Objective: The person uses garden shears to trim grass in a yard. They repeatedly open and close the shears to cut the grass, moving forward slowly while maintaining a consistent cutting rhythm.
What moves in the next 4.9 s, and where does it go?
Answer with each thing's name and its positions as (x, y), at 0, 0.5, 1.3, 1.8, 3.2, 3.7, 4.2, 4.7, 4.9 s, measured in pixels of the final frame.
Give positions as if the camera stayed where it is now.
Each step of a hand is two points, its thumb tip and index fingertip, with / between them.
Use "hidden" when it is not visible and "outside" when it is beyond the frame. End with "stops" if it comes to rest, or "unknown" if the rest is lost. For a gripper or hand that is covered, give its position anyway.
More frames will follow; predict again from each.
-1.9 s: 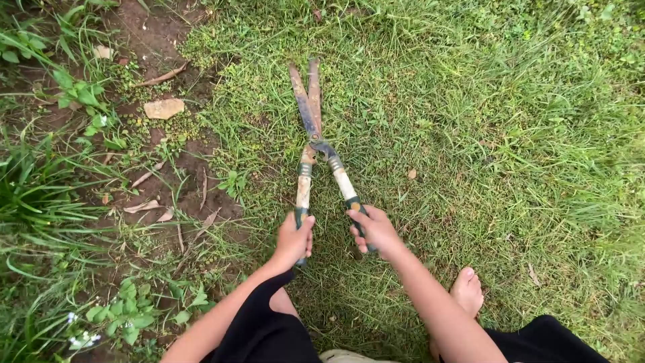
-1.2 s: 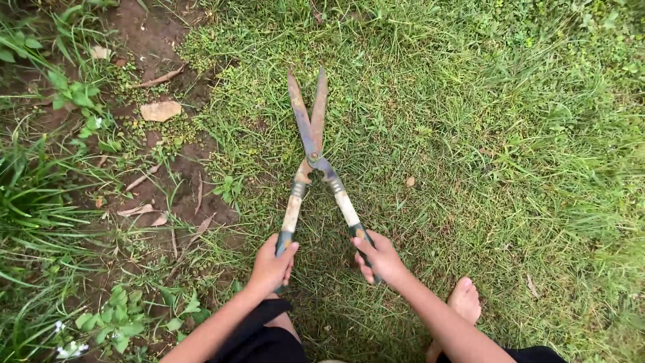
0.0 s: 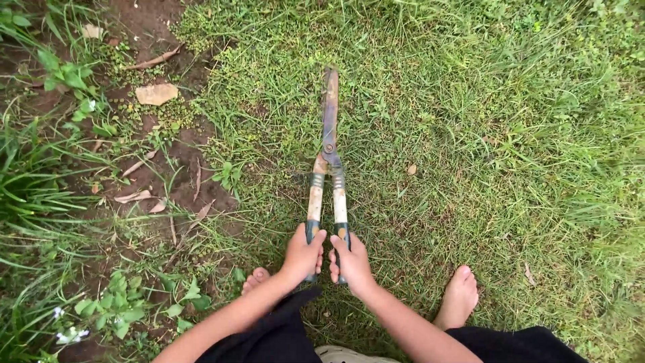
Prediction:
rusty garden shears with white and green handles: (329, 150) (345, 156) (449, 191) (435, 193) (450, 209) (455, 182) (454, 184) (462, 192) (480, 187)
left hand: (322, 231)/(320, 238) (315, 236)/(312, 239) (414, 252)/(406, 261) (416, 265)/(411, 276) (399, 266)/(393, 274) (426, 244)/(421, 252) (436, 253)/(432, 262) (453, 266)/(450, 275) (442, 252)/(438, 260)
right hand: (335, 237)/(334, 244) (371, 244)/(371, 249) (470, 268)/(467, 280) (452, 271)/(451, 286) (484, 293)/(488, 309) (467, 257)/(460, 270) (453, 260)/(445, 275) (459, 267)/(455, 291) (498, 269)/(495, 284)

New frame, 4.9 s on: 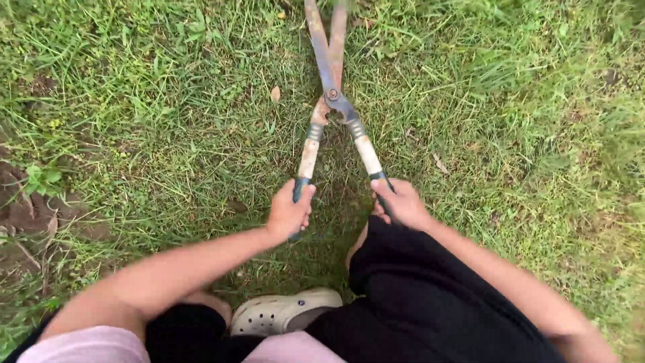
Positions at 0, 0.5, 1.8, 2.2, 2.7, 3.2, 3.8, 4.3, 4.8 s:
rusty garden shears with white and green handles: (333, 96) (317, 82) (324, 84) (313, 87) (314, 82) (312, 79) (328, 85) (309, 84) (326, 91)
left hand: (311, 186)/(310, 196) (302, 172)/(300, 182) (316, 170)/(315, 179) (290, 174)/(286, 184) (292, 168)/(290, 177) (315, 170)/(316, 176) (337, 176)/(337, 185) (313, 177)/(314, 185) (312, 184)/(310, 194)
right hand: (376, 182)/(376, 198) (361, 164)/(359, 174) (364, 168)/(359, 183) (352, 168)/(349, 179) (356, 161)/(353, 175) (340, 162)/(335, 179) (357, 168)/(351, 183) (351, 162)/(350, 176) (372, 171)/(370, 185)

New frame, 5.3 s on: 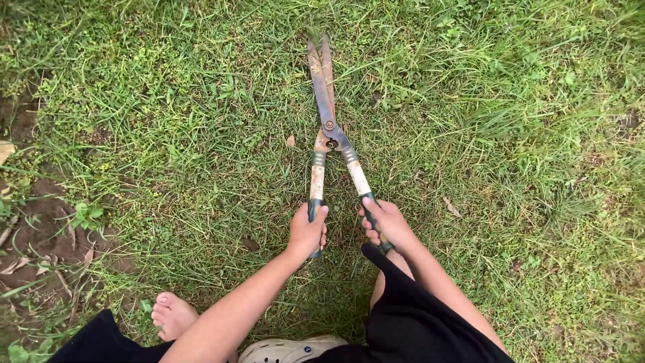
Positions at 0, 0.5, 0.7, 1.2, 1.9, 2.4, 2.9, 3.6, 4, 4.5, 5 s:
rusty garden shears with white and green handles: (330, 126) (336, 130) (326, 123) (339, 109) (337, 105) (351, 95) (330, 106) (331, 94) (331, 114) (402, 111) (355, 136)
left hand: (325, 209)/(326, 215) (310, 208)/(310, 214) (335, 206)/(337, 211) (320, 187)/(317, 195) (336, 183)/(336, 192) (344, 178)/(343, 184) (313, 185)/(312, 190) (305, 171)/(303, 180) (326, 197)/(325, 207) (361, 190)/(357, 195) (316, 208)/(313, 213)
right hand: (364, 198)/(360, 214) (380, 199)/(376, 215) (348, 203)/(342, 217) (370, 182)/(365, 197) (355, 181)/(350, 195) (368, 172)/(362, 188) (361, 178)/(360, 191) (374, 170)/(369, 164) (364, 195)/(363, 185) (409, 207)/(407, 195) (384, 222)/(378, 210)

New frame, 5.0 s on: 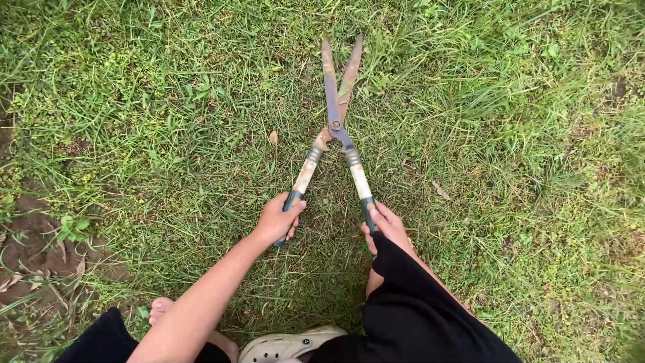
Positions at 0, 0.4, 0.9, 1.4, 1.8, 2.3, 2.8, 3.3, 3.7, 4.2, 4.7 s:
rusty garden shears with white and green handles: (336, 126) (344, 110) (356, 116) (331, 76) (329, 55) (321, 45) (310, 47) (313, 52) (334, 92) (346, 60) (356, 54)
left hand: (301, 202)/(299, 208) (330, 190)/(330, 196) (345, 199)/(343, 204) (323, 158)/(318, 162) (308, 134)/(306, 142) (321, 127)/(323, 135) (320, 129)/(322, 138) (309, 137)/(309, 143) (295, 168)/(295, 177) (321, 140)/(320, 147) (342, 136)/(342, 144)
right hand: (371, 212)/(366, 200) (369, 192)/(367, 185) (383, 202)/(381, 191) (376, 152)/(370, 144) (378, 129)/(372, 127) (349, 126)/(349, 124) (346, 127)/(341, 126) (338, 135)/(341, 127) (374, 175)/(375, 164) (368, 144)/(369, 137) (369, 140)/(370, 135)

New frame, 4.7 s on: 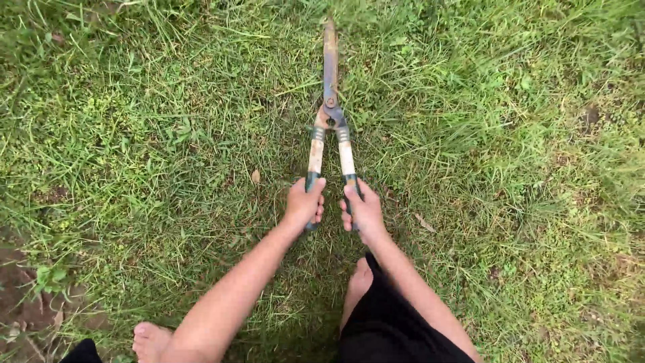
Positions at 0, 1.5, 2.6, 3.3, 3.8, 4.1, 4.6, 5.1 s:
rusty garden shears with white and green handles: (331, 103) (339, 94) (347, 100) (317, 109) (321, 120) (311, 117) (314, 114) (318, 122)
left hand: (321, 182)/(322, 188) (327, 169)/(328, 176) (313, 171)/(313, 181) (293, 183)/(294, 192) (291, 194)/(292, 203) (297, 195)/(299, 206) (315, 195)/(319, 204) (318, 203)/(321, 214)
right hand: (347, 187)/(349, 178) (357, 176)/(360, 167) (393, 181)/(391, 169) (357, 191)/(358, 177) (355, 205)/(358, 189) (344, 203)/(346, 188) (336, 202)/(338, 189) (344, 212)/(347, 197)

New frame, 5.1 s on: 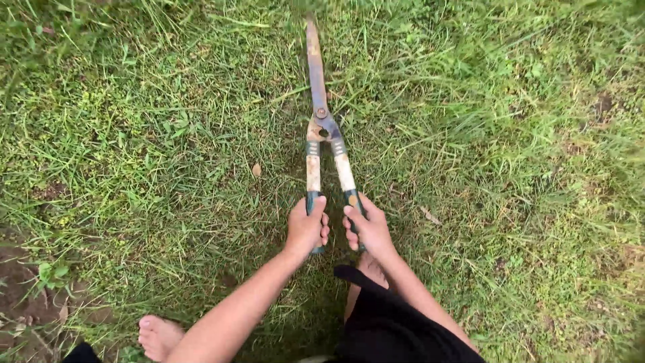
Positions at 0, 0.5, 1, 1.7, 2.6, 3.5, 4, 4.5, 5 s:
rusty garden shears with white and green handles: (321, 114) (333, 81) (331, 78) (334, 55) (338, 87) (350, 99) (361, 96) (361, 114) (374, 98)
left hand: (321, 198)/(324, 209) (323, 161)/(327, 169) (327, 156)/(331, 166) (317, 132)/(319, 143) (323, 172)/(329, 183) (328, 173)/(330, 182) (323, 165)/(324, 174) (330, 193)/(330, 204) (337, 165)/(336, 174)
right hand: (347, 207)/(350, 191) (352, 170)/(356, 158) (355, 168)/(357, 155) (367, 140)/(369, 132) (361, 183)/(365, 168) (372, 187)/(373, 175) (387, 187)/(389, 171) (381, 213)/(387, 194) (393, 188)/(394, 173)

